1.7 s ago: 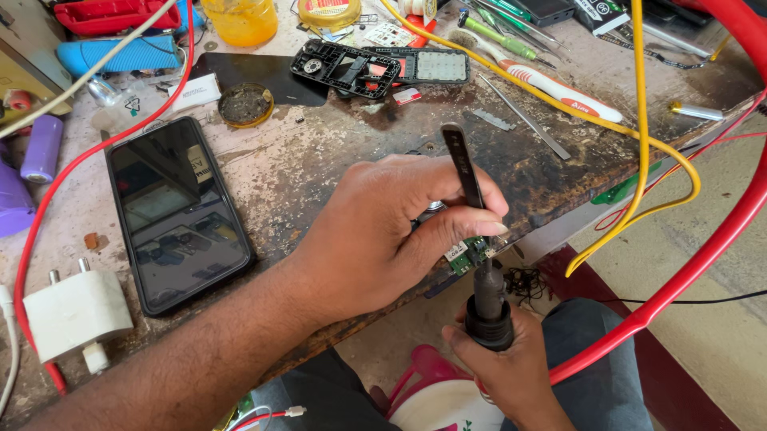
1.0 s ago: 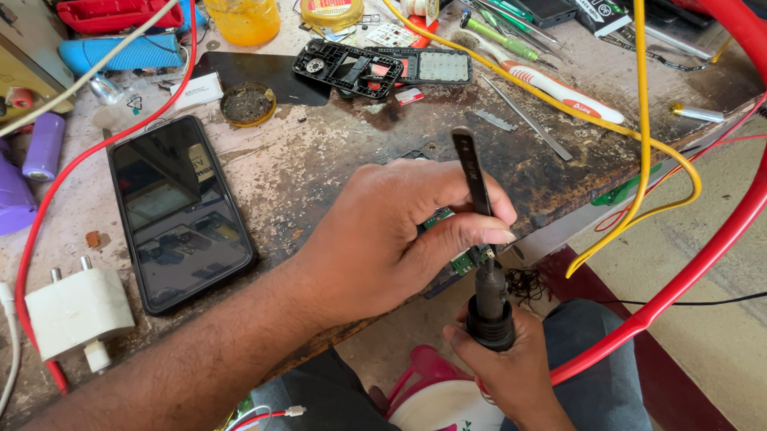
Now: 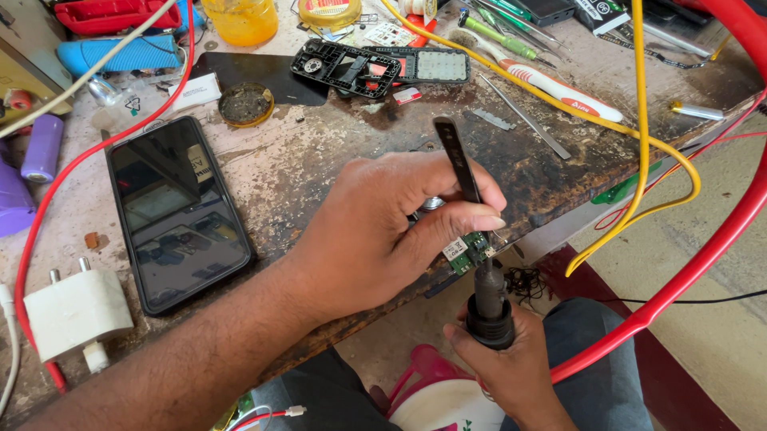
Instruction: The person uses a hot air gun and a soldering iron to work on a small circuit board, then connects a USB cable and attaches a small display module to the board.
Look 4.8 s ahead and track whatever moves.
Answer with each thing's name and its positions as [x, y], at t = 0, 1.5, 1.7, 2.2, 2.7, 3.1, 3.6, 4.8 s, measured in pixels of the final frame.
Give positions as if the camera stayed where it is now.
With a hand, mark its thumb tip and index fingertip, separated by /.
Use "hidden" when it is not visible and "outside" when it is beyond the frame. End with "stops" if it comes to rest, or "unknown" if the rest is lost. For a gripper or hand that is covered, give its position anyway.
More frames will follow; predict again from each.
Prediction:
black metal tweezers: [466, 180] [468, 183] [468, 183] [468, 183] [471, 183] [461, 168] [485, 184] [479, 185]
left hand: [487, 214]/[490, 196] [490, 218]/[489, 200] [489, 218]/[489, 200] [490, 220]/[489, 202] [491, 219]/[493, 200] [486, 207]/[489, 187] [505, 220]/[513, 200] [498, 222]/[503, 202]

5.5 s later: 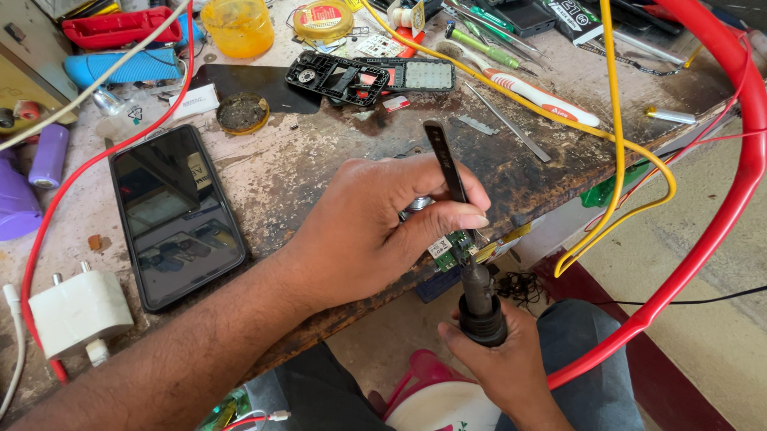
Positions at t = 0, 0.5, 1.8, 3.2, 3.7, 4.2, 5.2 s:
black metal tweezers: [453, 182] [429, 139] [484, 292] [481, 282] stops
left hand: [473, 213]/[476, 196] [460, 190]/[469, 157] [486, 354]/[497, 333] [488, 342]/[491, 320] [485, 338]/[489, 319] stops
right hand: [445, 331]/[459, 324] [443, 328]/[459, 320] [451, 328]/[457, 315] [449, 322]/[452, 311] [449, 322]/[454, 312] [449, 321]/[455, 312] [453, 318]/[457, 312]

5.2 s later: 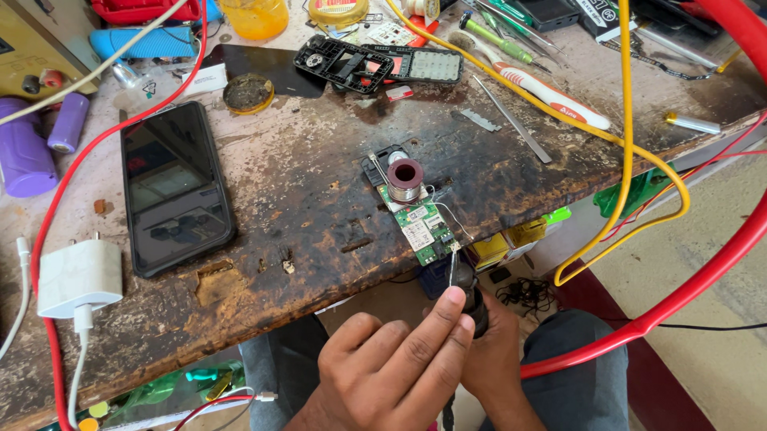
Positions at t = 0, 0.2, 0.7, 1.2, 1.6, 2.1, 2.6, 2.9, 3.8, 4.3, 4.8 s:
left hand: [448, 336]/[456, 317] [446, 337]/[455, 315] [442, 338]/[454, 315] [441, 338]/[453, 312] [440, 328]/[450, 308] [435, 335]/[446, 310] [434, 337]/[445, 312] [435, 336]/[443, 312] [433, 339]/[440, 312] stops

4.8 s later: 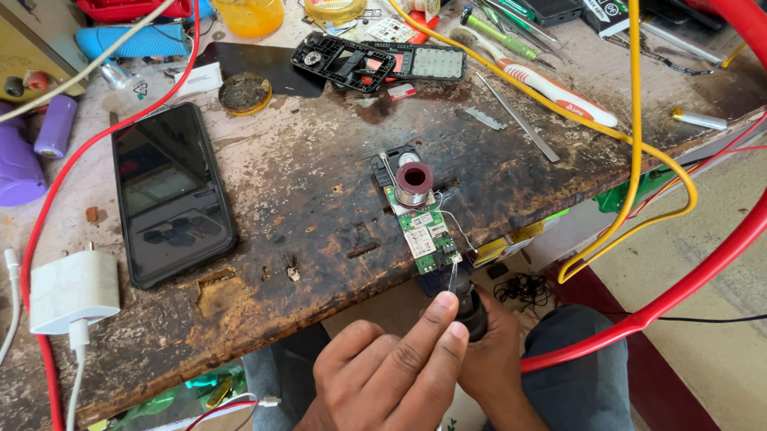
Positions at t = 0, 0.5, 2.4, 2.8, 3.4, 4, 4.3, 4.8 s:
hot air gun with red hose: [471, 315] [473, 315] outside outside outside stops
right hand: [435, 319]/[443, 307] [439, 321]/[448, 307] outside outside [673, 190]/[704, 166] [538, 240]/[542, 233] stops

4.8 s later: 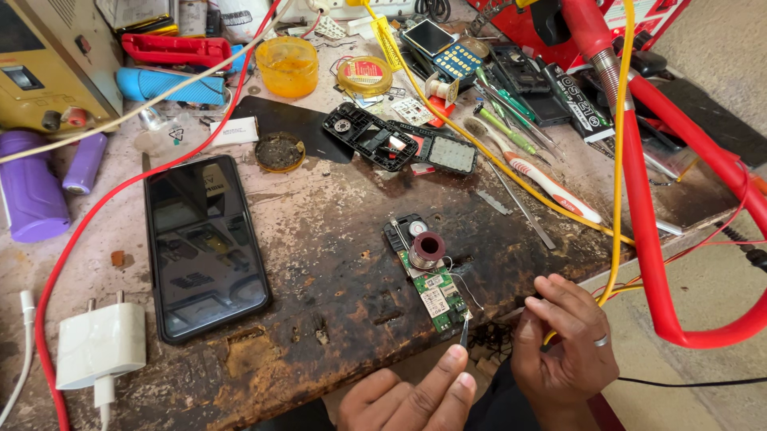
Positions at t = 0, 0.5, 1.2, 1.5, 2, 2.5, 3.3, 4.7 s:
black metal tweezers: [464, 336] [463, 340] [459, 340] [458, 341] [457, 339] [459, 340] [457, 340] [493, 318]
left hand: [460, 382]/[460, 376] [457, 384]/[459, 380] [454, 378]/[458, 368] [455, 377]/[457, 364] [452, 381]/[452, 375] [452, 384]/[454, 379] [455, 384]/[452, 374] [479, 390]/[497, 368]
right hand: [532, 305]/[534, 301] [529, 302]/[533, 298] [524, 301]/[529, 297] [524, 301]/[528, 297] [524, 300]/[528, 296] [523, 301]/[527, 295] [524, 305]/[528, 298] [572, 350]/[583, 341]

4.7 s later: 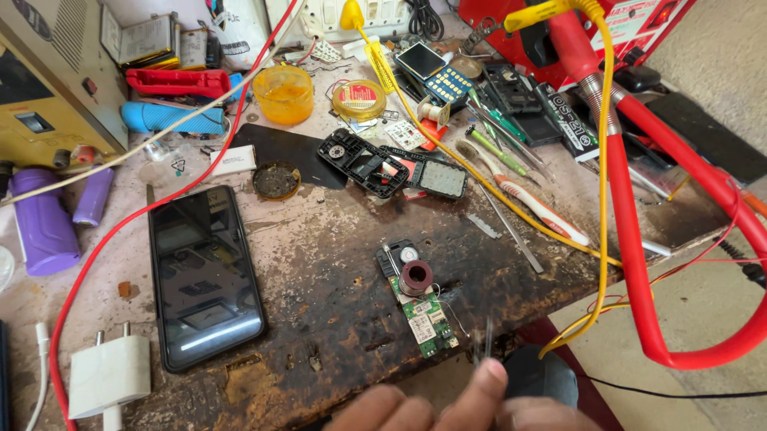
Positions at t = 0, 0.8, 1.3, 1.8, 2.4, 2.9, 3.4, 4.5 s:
black metal tweezers: [483, 345] [520, 251] stops
small green circuit board: [418, 305] [418, 305] [418, 305] [409, 251] [374, 228] [371, 235] [360, 242] [311, 213]
maroon solder wire spool: [416, 278] [415, 281] [434, 208] stops
yellow soldering iron: [519, 20] [519, 20] [519, 20] [519, 20] [519, 20] outside outside [404, 111]
left hand: [466, 423]/[482, 404] [385, 283]/[382, 218] [361, 245]/[350, 220] [380, 253]/[359, 192] [385, 258]/[379, 198] [392, 263]/[375, 201] [380, 267]/[352, 180] [341, 228]/[279, 161]
right hand: [565, 373]/[575, 364] [413, 302]/[426, 272] [401, 280]/[438, 254] [406, 273]/[432, 235] [414, 231]/[409, 189] [508, 10]/outside outside [390, 108]/[423, 91]

